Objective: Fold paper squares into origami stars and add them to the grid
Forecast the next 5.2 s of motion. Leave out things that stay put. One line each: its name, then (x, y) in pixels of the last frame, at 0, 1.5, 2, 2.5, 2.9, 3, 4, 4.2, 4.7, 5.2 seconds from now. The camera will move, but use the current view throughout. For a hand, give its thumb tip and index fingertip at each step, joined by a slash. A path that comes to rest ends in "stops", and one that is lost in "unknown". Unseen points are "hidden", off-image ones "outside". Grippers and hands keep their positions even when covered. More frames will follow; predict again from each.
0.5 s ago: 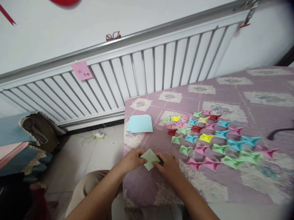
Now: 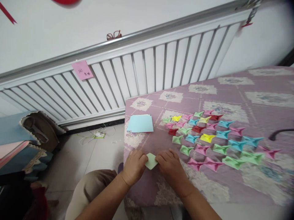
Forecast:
light green folded paper: (151, 161) (150, 168) (150, 168) (150, 168) (150, 168) (150, 168) (153, 168) (151, 168) stops
left hand: (142, 160)/(146, 161) (143, 165)/(143, 168) (143, 162)/(142, 166) (143, 162)/(141, 165) (143, 163)/(142, 165) (142, 162)/(141, 165) (149, 169)/(153, 166) (150, 169)/(153, 166) (142, 170)/(146, 166) (138, 170)/(144, 166)
right hand: (159, 159)/(156, 162) (158, 165)/(159, 168) (157, 161)/(160, 166) (157, 161)/(161, 166) (157, 161)/(161, 166) (157, 162)/(161, 166) (161, 159)/(161, 161) (155, 165)/(152, 166) (160, 172)/(152, 168) (161, 178)/(155, 168)

